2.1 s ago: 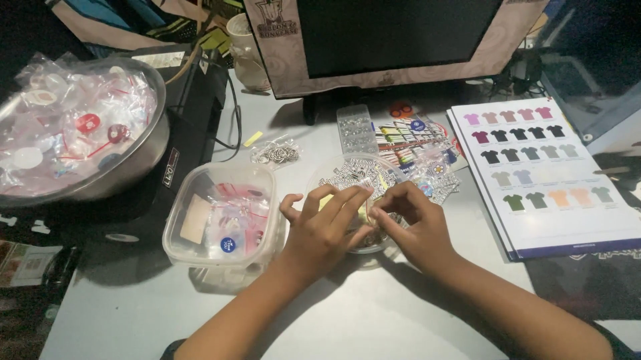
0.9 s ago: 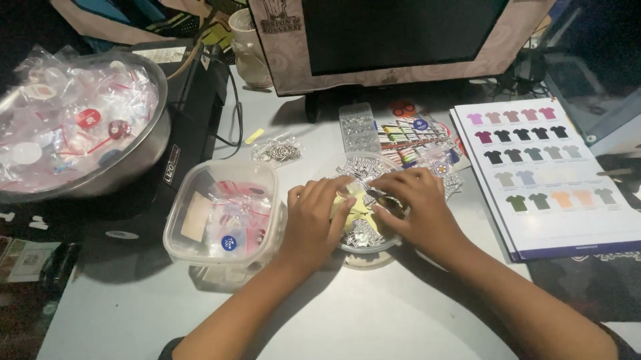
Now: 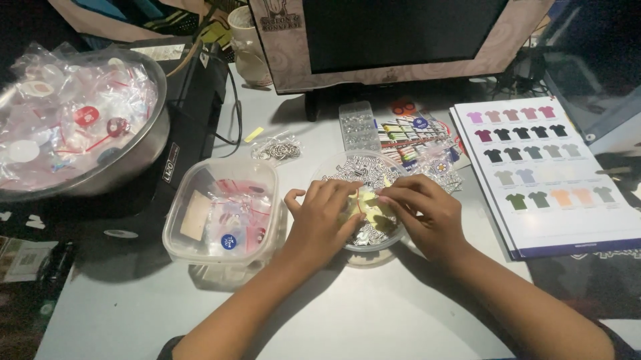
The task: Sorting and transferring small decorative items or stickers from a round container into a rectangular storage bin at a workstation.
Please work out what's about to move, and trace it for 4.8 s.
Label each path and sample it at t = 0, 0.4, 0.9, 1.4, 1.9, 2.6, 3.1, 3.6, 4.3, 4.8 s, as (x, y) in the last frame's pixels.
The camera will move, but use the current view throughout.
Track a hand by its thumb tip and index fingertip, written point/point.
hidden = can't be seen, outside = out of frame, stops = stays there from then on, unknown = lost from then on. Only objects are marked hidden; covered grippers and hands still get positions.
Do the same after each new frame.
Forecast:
small clear zip bag with purple sticker: (353, 202) (355, 200) (359, 206) (363, 214) (364, 216) (369, 217) (366, 205) (364, 208) (366, 204) (364, 202)
silver lettered metal charm: hidden hidden (381, 187) (383, 191) (381, 195) (385, 201) hidden hidden hidden hidden
left hand: (358, 217)/(359, 187) (362, 214)/(362, 181) (369, 218)/(364, 185) (376, 221)/(367, 189) (380, 227)/(368, 193) (386, 231)/(375, 195) (370, 212)/(350, 172) (368, 213)/(359, 195) (367, 213)/(353, 185) (353, 199)/(348, 188)
right hand: (384, 197)/(382, 191) (371, 206)/(364, 201) (382, 201)/(391, 156) (381, 206)/(384, 191) (377, 208)/(386, 201) (376, 218)/(376, 195) (383, 211)/(381, 200) (377, 223)/(372, 206) (377, 217)/(379, 206) (384, 205)/(376, 201)

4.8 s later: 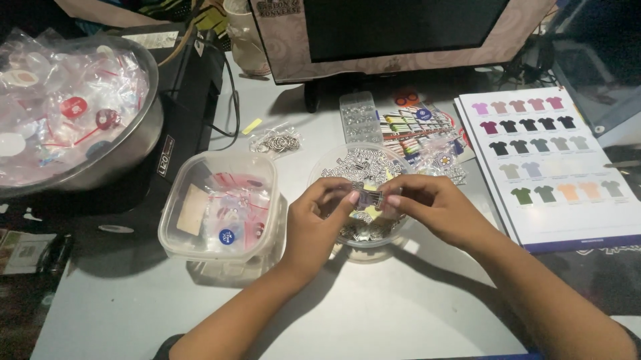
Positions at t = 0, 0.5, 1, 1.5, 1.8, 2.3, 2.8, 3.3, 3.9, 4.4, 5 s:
left hand: (355, 195)/(350, 183) (365, 203)/(362, 192) (365, 204)/(360, 191) (372, 209)/(367, 193) (366, 201)/(366, 188) (388, 224)/(375, 173) (384, 225)/(373, 184) (369, 210)/(360, 179) stops
right hand: (387, 200)/(379, 197) (382, 204)/(380, 201) (382, 207)/(378, 197) (384, 207)/(385, 200) (387, 200)/(385, 192) (376, 203)/(378, 191) (376, 208)/(382, 199) (392, 198)/(398, 178) (395, 198)/(397, 190) (390, 190)/(385, 176) (386, 195)/(385, 179)

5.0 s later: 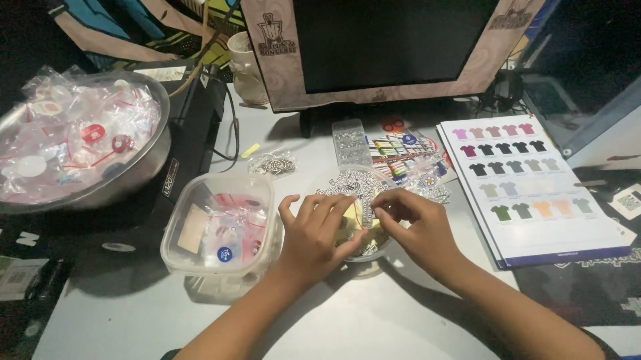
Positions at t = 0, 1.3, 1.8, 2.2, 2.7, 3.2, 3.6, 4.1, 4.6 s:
right hand: (373, 213)/(372, 198) (384, 209)/(368, 203) (374, 210)/(368, 194) (379, 218)/(390, 205) (379, 224)/(378, 200) (383, 213)/(381, 192) (382, 202)/(380, 192) (378, 208)/(379, 198) (373, 212)/(379, 187)

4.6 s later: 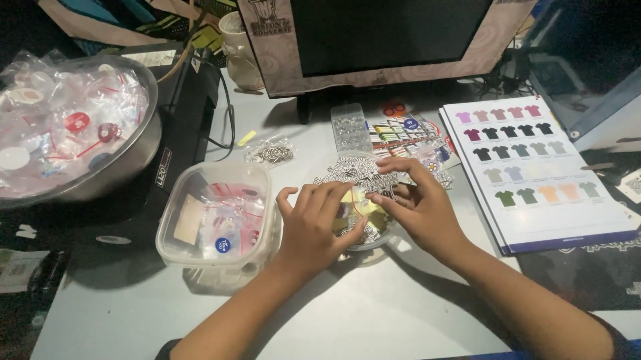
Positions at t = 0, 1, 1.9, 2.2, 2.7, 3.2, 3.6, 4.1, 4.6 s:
small clear zip bag with purple sticker: (350, 205) (353, 209) (359, 218) (360, 219) (364, 223) (365, 224) (365, 220) (362, 215) (357, 201)
silver lettered metal charm: (387, 185) (386, 193) (385, 196) (385, 199) (385, 203) (383, 206) hidden hidden hidden
left hand: (365, 218)/(351, 184) (366, 217)/(356, 185) (374, 226)/(361, 192) (372, 227)/(362, 193) (376, 229)/(367, 194) (378, 232)/(371, 197) (378, 232)/(368, 192) (376, 232)/(366, 190) (344, 202)/(340, 179)
right hand: (374, 200)/(380, 174) (373, 201)/(371, 190) (369, 207)/(374, 187) (371, 216)/(371, 204) (373, 215)/(371, 202) (368, 216)/(371, 200) (372, 206)/(358, 200) (379, 212)/(363, 197) (376, 207)/(369, 198)

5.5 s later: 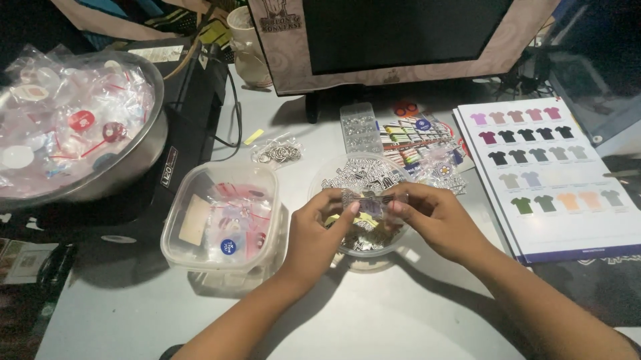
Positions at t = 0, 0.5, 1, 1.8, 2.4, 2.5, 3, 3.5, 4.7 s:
right hand: (387, 206)/(379, 203) (382, 218)/(384, 214) (392, 213)/(383, 203) (392, 215)/(383, 203) (390, 215)/(382, 209) (389, 213)/(383, 209) (391, 208)/(384, 199) (387, 208)/(380, 202) (389, 202)/(385, 205)

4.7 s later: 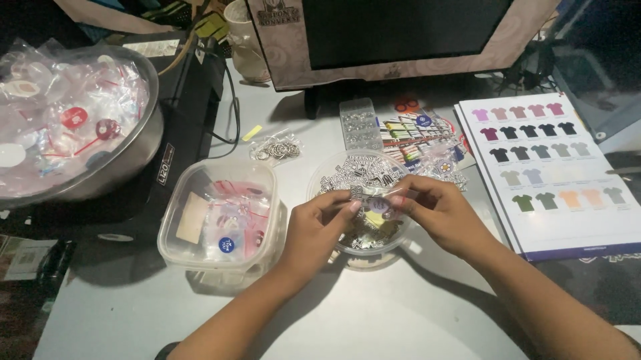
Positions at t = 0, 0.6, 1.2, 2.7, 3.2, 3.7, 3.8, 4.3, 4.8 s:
small clear zip bag with purple sticker: (377, 202) (376, 201) (375, 221) (342, 195) (342, 199) (348, 201) (349, 201) (356, 205) (359, 207)
silver rectangular metal charm: hidden hidden hidden (391, 180) (392, 191) (378, 191) (375, 195) (372, 200) (371, 204)
left hand: (359, 206)/(351, 194) (357, 205)/(353, 194) (390, 242)/(384, 192) (362, 201)/(347, 168) (366, 212)/(350, 171) (368, 219)/(362, 178) (367, 221)/(363, 179) (363, 220)/(363, 181) (362, 219)/(366, 181)
right hand: (389, 201)/(385, 203) (386, 202)/(379, 198) (377, 217)/(373, 207) (384, 195)/(384, 176) (391, 196)/(388, 190) (386, 204)/(388, 180) (385, 205)/(386, 184) (381, 203)/(380, 190) (382, 205)/(376, 192)

